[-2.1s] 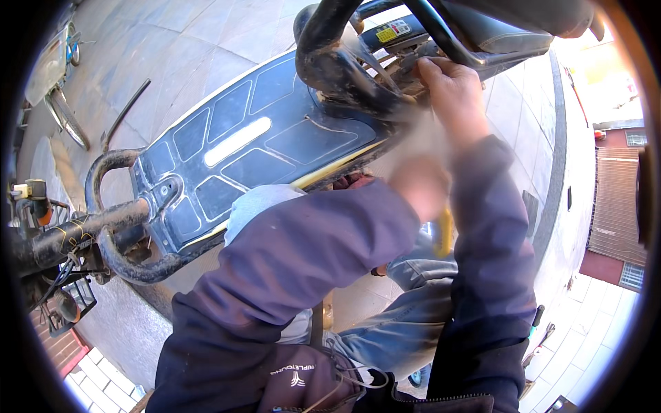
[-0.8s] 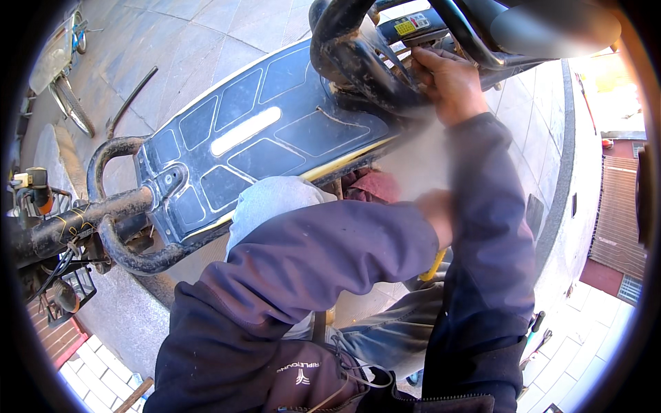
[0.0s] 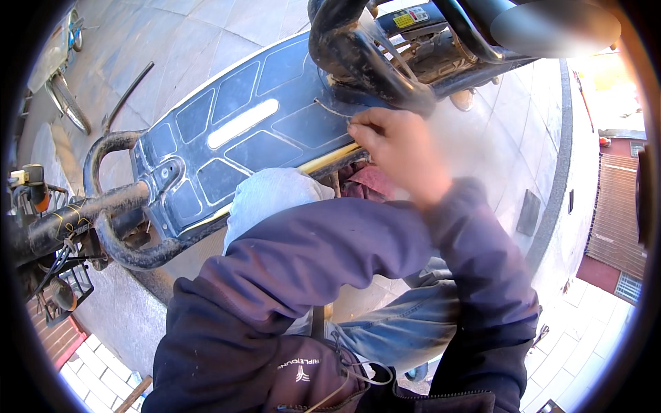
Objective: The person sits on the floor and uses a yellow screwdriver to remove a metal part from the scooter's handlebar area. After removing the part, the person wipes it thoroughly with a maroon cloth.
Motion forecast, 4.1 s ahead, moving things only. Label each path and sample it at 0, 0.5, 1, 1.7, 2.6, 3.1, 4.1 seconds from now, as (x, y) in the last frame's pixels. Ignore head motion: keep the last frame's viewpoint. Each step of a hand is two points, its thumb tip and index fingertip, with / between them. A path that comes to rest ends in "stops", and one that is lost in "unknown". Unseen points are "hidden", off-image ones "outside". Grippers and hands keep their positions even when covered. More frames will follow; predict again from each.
left hand: (450, 228)/(451, 222) (435, 234)/(437, 230) (442, 223)/(441, 220) (441, 225)/(435, 229) (438, 228)/(434, 230) (438, 219)/(441, 223) (446, 228)/(440, 227)
right hand: (357, 130)/(356, 119) (342, 112)/(347, 112) (384, 123)/(385, 126) (427, 30)/(425, 29) (435, 32)/(437, 33) (428, 23)/(427, 28) (403, 45)/(445, 29)

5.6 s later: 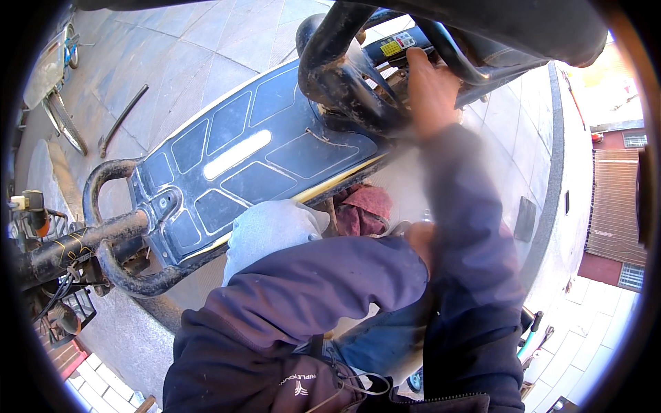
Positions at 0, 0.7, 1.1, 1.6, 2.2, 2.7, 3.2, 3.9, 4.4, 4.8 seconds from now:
yellow-handled screwdriver: hidden hidden hidden (427, 204) (453, 190) (430, 192) (424, 189) (425, 179) (422, 126) (417, 120)
grey and black scooter part with cable: hidden hidden hidden (404, 64) (404, 64) (404, 53) (395, 55) (394, 46) (400, 53) (402, 53)
left hand: (441, 240)/(440, 235) (446, 239)/(446, 240) (451, 228)/(460, 208) (437, 189)/(424, 200) (423, 114)/(419, 105) (376, 60)/(385, 30) (386, 37)/(370, 16) (388, 28)/(368, 8) (396, 33)/(374, 13) (401, 35)/(379, 10)
right hand: (409, 48)/(418, 49) (406, 42)/(415, 46) (414, 123)/(431, 91) (475, 203)/(474, 187) (459, 204)/(448, 198) (436, 206)/(428, 194) (430, 202)/(422, 192) (431, 192)/(427, 180) (423, 135)/(422, 124) (417, 126)/(415, 119)

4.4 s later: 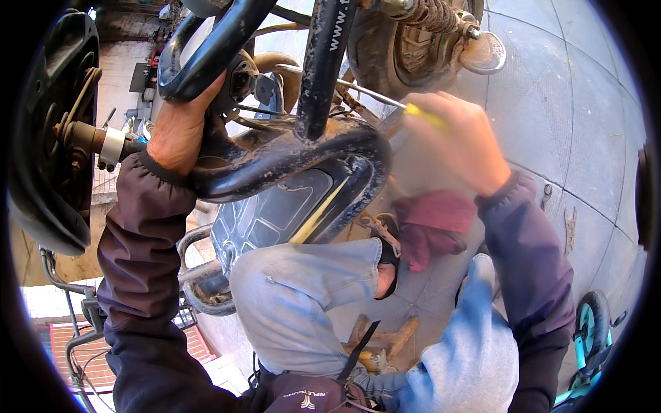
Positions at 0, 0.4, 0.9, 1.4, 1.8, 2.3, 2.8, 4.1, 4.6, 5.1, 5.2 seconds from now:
yellow-handled screwdriver: (405, 107) (390, 105) (387, 117) (387, 112) (394, 120) (433, 140) (454, 168) (300, 126) (314, 119) (315, 146) (313, 168)
grey and black scooter part with cable: (238, 83) (236, 82) (241, 78) (240, 78) (247, 79) (257, 86) (259, 86) (279, 95) (286, 93) (242, 114) (243, 116)
left hand: (221, 69)/(219, 59) (224, 66)/(219, 52) (227, 61)/(232, 44) (218, 57)/(217, 44) (233, 68)/(230, 51) (259, 86)/(259, 62) (264, 95)/(261, 60) (278, 87)/(277, 54) (280, 88)/(280, 66) (205, 109)/(218, 79) (202, 137)/(200, 104)
right hand: (410, 121)/(412, 103) (388, 116)/(394, 102) (384, 124)/(390, 114) (386, 119)/(394, 112) (394, 127)/(400, 125) (423, 150)/(427, 162) (431, 187)/(441, 198) (299, 100)/(259, 82) (313, 101)/(299, 88) (302, 110)/(272, 95) (300, 115)/(261, 102)

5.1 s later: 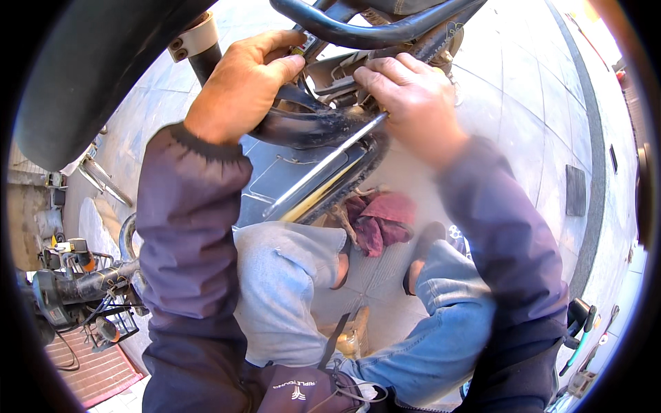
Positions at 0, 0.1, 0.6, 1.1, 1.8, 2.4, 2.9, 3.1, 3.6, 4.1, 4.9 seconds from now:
yellow-handled screwdriver: (380, 119) (382, 132) (397, 152) (460, 130) (473, 221) (478, 197) (481, 195) (485, 202) (484, 194) (522, 151) (561, 152)
grey and black scooter part with cable: (336, 76) (330, 78) (355, 86) (354, 88) (348, 80) (397, 145) (391, 139) (389, 138) (383, 131) (377, 127) (374, 117)
left hand: (301, 57)/(307, 41) (300, 77)/(300, 50) (346, 112)/(332, 69) (344, 111)/(329, 70) (367, 103)/(324, 72) (407, 177)/(376, 152) (397, 167)/(365, 139) (396, 165)/(365, 136) (394, 158)/(360, 127) (391, 150)/(360, 122) (379, 142)/(353, 109)
right hand: (375, 92)/(362, 74) (378, 95)/(363, 75) (397, 109)/(386, 90) (442, 144)/(448, 122) (462, 245)/(457, 198) (475, 229)/(478, 184) (481, 247)/(486, 185) (487, 251)/(491, 190) (496, 271)/(500, 197) (528, 226)/(545, 188) (610, 223)/(624, 183)

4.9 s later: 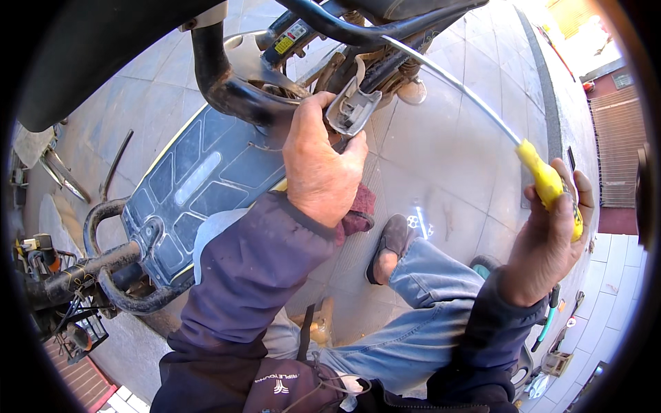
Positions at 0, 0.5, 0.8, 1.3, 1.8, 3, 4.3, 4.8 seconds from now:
yellow-handled screwdriver: (518, 144) (471, 183) (452, 179) (482, 178) (472, 183) (451, 206) (492, 191) (475, 186)
grey and black scooter part with cable: (352, 108) (361, 115) (366, 120) (365, 122) (370, 130) (373, 123) (371, 123) (378, 130)
left hand: (354, 131)/(334, 99) (361, 140)/(342, 105) (364, 147)/(349, 105) (368, 149)/(347, 108) (379, 151)/(352, 116) (372, 144)/(356, 97) (372, 146)/(359, 107) (371, 146)/(367, 105)
right hand: (564, 197)/(577, 169) (532, 211)/(557, 188) (500, 217)/(531, 204) (539, 192)/(552, 185) (530, 206)/(550, 196) (457, 253)/(486, 223) (535, 233)/(534, 188) (512, 222)/(515, 186)

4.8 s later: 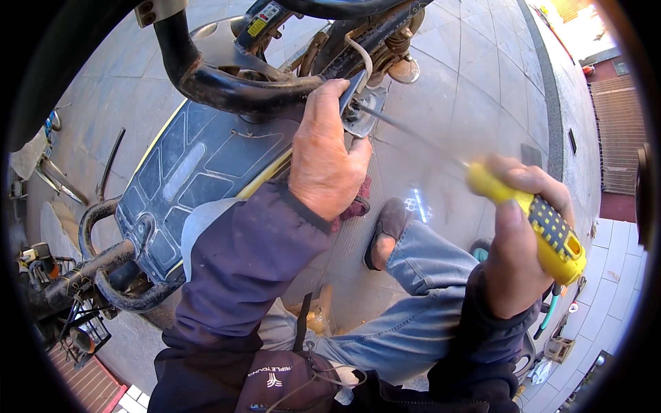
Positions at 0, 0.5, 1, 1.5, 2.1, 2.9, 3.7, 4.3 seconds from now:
yellow-handled screwdriver: (468, 168) (486, 148) (485, 173) (444, 175) (484, 163) (498, 174) (408, 72) (423, 76)
grey and black scooter part with cable: (362, 109) (361, 110) (358, 109) (362, 111) (354, 115) (361, 119) (381, 146) (394, 161)
left hand: (354, 127)/(347, 83) (359, 132)/(352, 89) (356, 128)/(346, 88) (359, 139)/(349, 88) (363, 135)/(341, 84) (360, 142)/(338, 102) (385, 168)/(362, 110) (397, 182)/(377, 127)
right hand: (512, 211)/(516, 168) (540, 161)/(525, 138) (544, 203)/(538, 170) (470, 214)/(495, 177) (543, 176)/(530, 151) (537, 150)/(533, 149) (390, 54)/(377, 60) (395, 59)/(395, 55)

